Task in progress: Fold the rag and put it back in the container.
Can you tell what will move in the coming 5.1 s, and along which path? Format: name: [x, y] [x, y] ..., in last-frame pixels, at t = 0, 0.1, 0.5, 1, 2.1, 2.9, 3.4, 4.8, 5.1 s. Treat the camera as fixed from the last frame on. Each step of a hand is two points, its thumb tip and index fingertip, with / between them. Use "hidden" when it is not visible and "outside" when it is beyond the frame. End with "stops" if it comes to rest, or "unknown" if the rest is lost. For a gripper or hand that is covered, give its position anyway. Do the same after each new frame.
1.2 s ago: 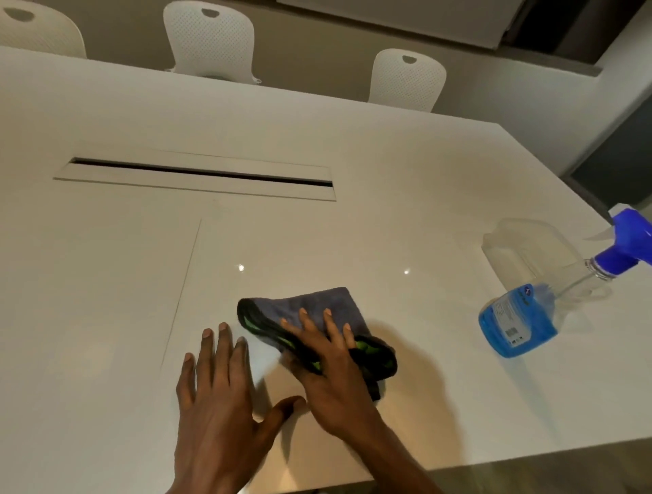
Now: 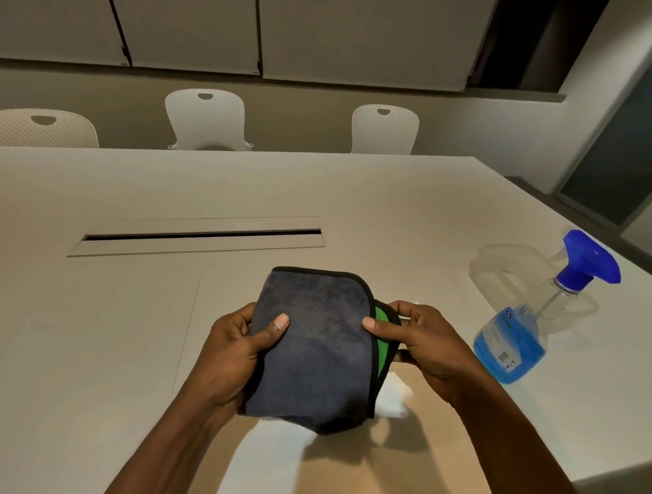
grey and green rag: [318, 348] [316, 339] [315, 334] [312, 341] [338, 379] [319, 378] [311, 369] [547, 422] [555, 416]
left hand: [293, 317]/[290, 313] [284, 311]/[290, 308] [270, 304]/[289, 303] [280, 315]/[292, 297] [276, 351]/[275, 369] [270, 360]/[286, 353] [263, 339]/[273, 337] [498, 398]/[535, 420] [582, 455]/[512, 410]
right hand: [364, 325]/[369, 320] [368, 319]/[375, 311] [351, 323]/[367, 293] [347, 335]/[337, 329] [393, 346]/[398, 341] [377, 337]/[382, 350] [372, 375]/[373, 371] [589, 453]/[563, 437] [617, 453]/[608, 445]

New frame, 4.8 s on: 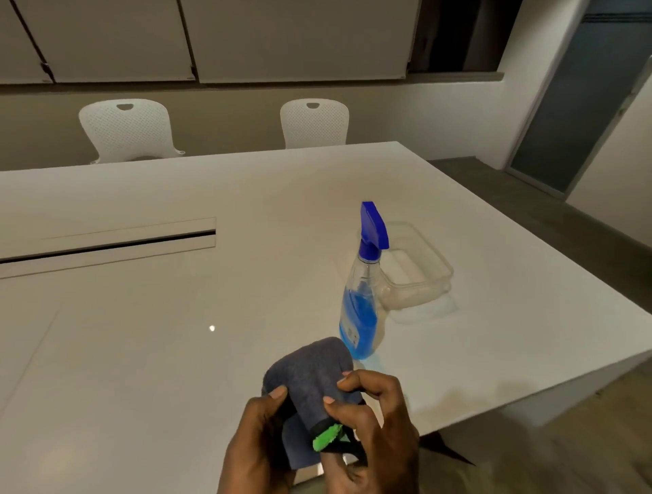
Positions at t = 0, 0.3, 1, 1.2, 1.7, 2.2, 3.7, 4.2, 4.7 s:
grey and green rag: [311, 392] [334, 385] [451, 294] [452, 249] [404, 253] [402, 271] [396, 261] [401, 266] [405, 271]
blue spray bottle: [363, 285] [363, 285] [363, 285] [363, 285] [363, 285] [363, 285] [363, 285] [359, 281] [372, 205]
left hand: [286, 375]/[311, 391] [359, 418]/[330, 384] [471, 315]/[433, 271] [478, 262]/[414, 238] [469, 321]/[401, 292] [462, 331]/[414, 290] [432, 278]/[417, 251] unknown
right hand: [314, 417]/[315, 404] [348, 412]/[352, 405] [466, 302]/[469, 252] [461, 254]/[454, 211] [409, 247]/[389, 231] [403, 267]/[387, 263] [402, 264]/[388, 241] [353, 277]/[356, 252] [384, 195]/[384, 166]

